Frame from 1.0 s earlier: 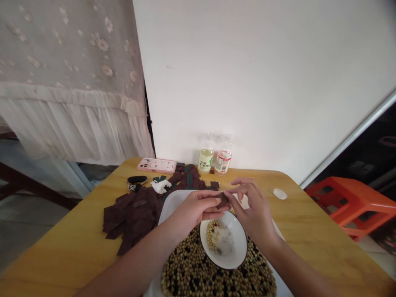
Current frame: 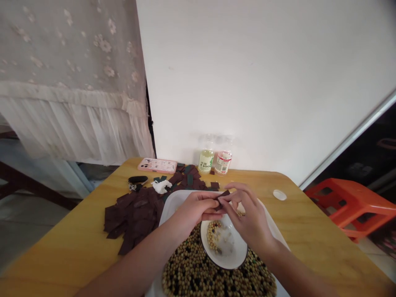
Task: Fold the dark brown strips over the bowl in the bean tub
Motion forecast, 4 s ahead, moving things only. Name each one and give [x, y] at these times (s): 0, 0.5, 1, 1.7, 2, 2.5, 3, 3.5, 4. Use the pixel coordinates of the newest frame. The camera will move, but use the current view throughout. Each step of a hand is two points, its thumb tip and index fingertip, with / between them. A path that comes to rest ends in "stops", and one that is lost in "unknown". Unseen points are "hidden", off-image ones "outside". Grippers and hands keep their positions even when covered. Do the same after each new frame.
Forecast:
left hand: [223, 202]/[228, 196] [222, 202]/[228, 197] [223, 203]/[229, 197] [223, 204]/[230, 198] [222, 204]/[230, 199] [219, 203]/[227, 196] [215, 197]/[220, 191] [217, 200]/[223, 193] [218, 199]/[223, 194]
right hand: [229, 199]/[234, 208] [231, 195]/[236, 205] [231, 196]/[236, 206] [230, 195]/[237, 206] [230, 194]/[237, 206] [234, 193]/[239, 203] [234, 193]/[240, 204] [231, 195]/[238, 198] [231, 196]/[232, 203]

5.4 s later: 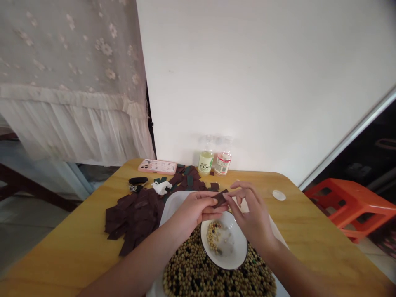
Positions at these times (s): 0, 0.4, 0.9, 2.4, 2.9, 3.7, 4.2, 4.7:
dark brown strip: [220, 198] [220, 199] [221, 199] [221, 198] [219, 200] [215, 188] hidden hidden
left hand: [219, 200]/[224, 195] [218, 201]/[224, 196] [219, 202]/[225, 196] [217, 201]/[225, 195] [219, 201]/[225, 196] [212, 190]/[211, 187] [136, 207]/[139, 211] [171, 187]/[176, 181]
right hand: [231, 196]/[235, 204] [230, 196]/[235, 202] [231, 198]/[231, 203] [233, 196]/[234, 199] [232, 195]/[236, 201] [249, 230]/[249, 222] [257, 267]/[255, 266] [263, 291]/[251, 285]

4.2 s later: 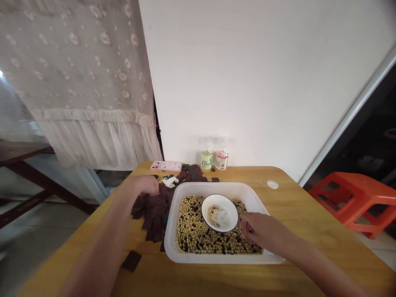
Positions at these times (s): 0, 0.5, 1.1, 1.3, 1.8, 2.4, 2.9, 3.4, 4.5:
dark brown strip: hidden hidden hidden hidden [192, 166] [218, 191] [217, 189] stops
left hand: [153, 193]/[155, 197] [178, 179]/[182, 175] [198, 172]/[197, 169] unknown
right hand: [247, 234]/[246, 233] [251, 249]/[243, 246] [256, 232]/[245, 232] [254, 231]/[243, 228] [248, 202]/[240, 204] [222, 180]/[223, 178] [221, 184]/[221, 178] [222, 184]/[220, 178] [224, 182]/[221, 182]

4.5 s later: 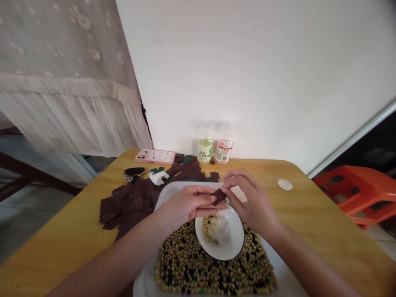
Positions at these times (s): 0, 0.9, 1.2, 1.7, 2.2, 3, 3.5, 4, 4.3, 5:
left hand: [217, 199]/[222, 194] [214, 194]/[215, 190] [216, 195]/[215, 191] [216, 195]/[215, 192] [218, 198]/[223, 194] stops
right hand: [227, 190]/[223, 191] [227, 194]/[226, 202] [228, 194]/[229, 203] [227, 194]/[230, 204] [227, 195]/[231, 206] [227, 193]/[234, 205] [230, 191]/[238, 204] [229, 191]/[238, 204] [227, 195]/[235, 209] [230, 192]/[234, 205]

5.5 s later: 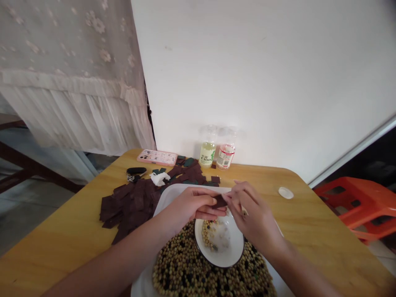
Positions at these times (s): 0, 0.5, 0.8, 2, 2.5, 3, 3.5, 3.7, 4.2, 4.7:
right hand: [229, 199]/[236, 214] [230, 199]/[236, 213] [230, 198]/[236, 212] [232, 195]/[241, 208] stops

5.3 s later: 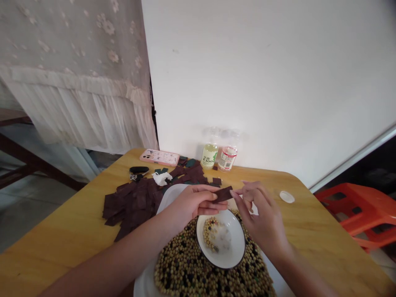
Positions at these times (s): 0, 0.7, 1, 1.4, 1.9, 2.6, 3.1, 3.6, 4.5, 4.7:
right hand: [238, 195]/[247, 211] [234, 198]/[243, 211] [234, 199]/[239, 206] [235, 198]/[237, 205] [236, 198]/[240, 211] [236, 199]/[239, 211] [236, 197]/[241, 211] [237, 198]/[243, 212] [236, 199]/[239, 211] [236, 199]/[239, 211]

